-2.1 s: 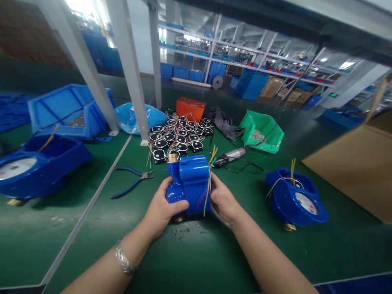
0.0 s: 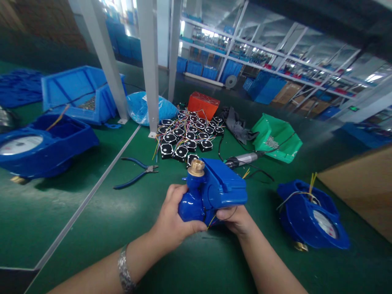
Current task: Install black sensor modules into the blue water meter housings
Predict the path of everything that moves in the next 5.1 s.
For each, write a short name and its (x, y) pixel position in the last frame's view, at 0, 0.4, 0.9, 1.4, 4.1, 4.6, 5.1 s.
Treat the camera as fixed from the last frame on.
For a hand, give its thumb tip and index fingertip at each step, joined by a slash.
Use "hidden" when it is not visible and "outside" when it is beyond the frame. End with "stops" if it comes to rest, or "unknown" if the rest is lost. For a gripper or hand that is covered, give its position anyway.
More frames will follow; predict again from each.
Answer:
blue water meter with wires: (211, 193) (208, 192) (210, 194) (207, 192) outside outside hidden
left hand: (206, 225)/(191, 187) (203, 214)/(191, 185) (207, 223)/(193, 188) (205, 223)/(190, 186) unknown
right hand: (217, 214)/(210, 183) (213, 210)/(207, 186) (212, 215)/(206, 188) (214, 219)/(204, 185) outside outside (377, 264)/(359, 254)

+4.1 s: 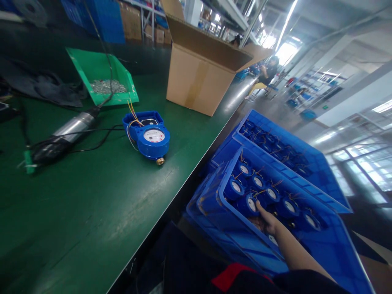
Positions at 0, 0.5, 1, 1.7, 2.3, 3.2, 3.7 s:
blue water meter with wires: (149, 137) (149, 137) (149, 137) outside outside outside outside
right hand: (254, 202)/(246, 211) (259, 195)/(258, 200) (183, 131)/(183, 131) outside outside outside outside

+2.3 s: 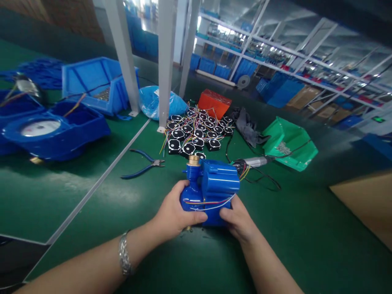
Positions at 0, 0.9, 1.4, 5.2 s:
blue water meter with wires: (209, 194) (218, 192) (215, 195) hidden
left hand: (208, 216)/(194, 185) (208, 220)/(193, 185) (207, 223)/(195, 187) (196, 207)/(200, 196)
right hand: (223, 209)/(215, 178) (227, 209)/(217, 188) (220, 214)/(214, 188) unknown

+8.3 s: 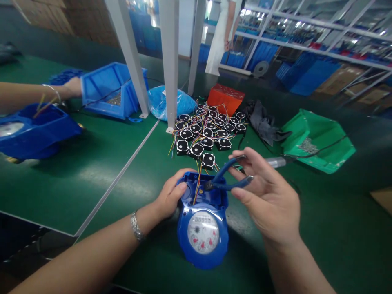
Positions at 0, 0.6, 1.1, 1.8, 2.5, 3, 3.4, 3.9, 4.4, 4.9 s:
blue-handled cutting pliers: (225, 177) (205, 184) (207, 191) (258, 196) (252, 205) (246, 212) stops
black sensor module with wires: (209, 161) (209, 161) (209, 161) (209, 161) (209, 162) (235, 155) (243, 165) (241, 174) (213, 188) (212, 192)
left hand: (186, 181)/(195, 174) (187, 182)/(196, 175) (187, 182)/(195, 175) (188, 182)/(195, 175) (187, 182)/(194, 176) (184, 174)/(185, 155) (226, 161)/(233, 152) (207, 181)/(190, 180) (185, 178)/(182, 190) (181, 186)/(178, 197)
right hand: (234, 186)/(249, 149) (222, 186)/(230, 154) (220, 187)/(231, 156) (250, 186)/(249, 171) (216, 164)/(202, 157) (225, 159)/(230, 149) (238, 174)/(244, 150) (238, 185)/(239, 169) (213, 198)/(207, 184) (213, 201)/(207, 188)

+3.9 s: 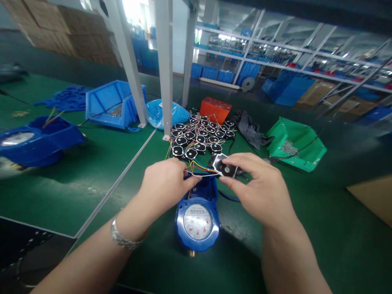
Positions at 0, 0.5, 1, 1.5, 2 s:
black sensor module with wires: (225, 167) (202, 180) (200, 184) (200, 187) (201, 188)
left hand: (198, 175)/(185, 176) (180, 173)/(177, 185) (177, 181)/(174, 191) (188, 177)/(191, 173) (202, 192)/(207, 179)
right hand: (223, 176)/(223, 162) (205, 190)/(199, 178) (205, 194)/(199, 183) (208, 185)/(203, 182) (251, 179)/(244, 168)

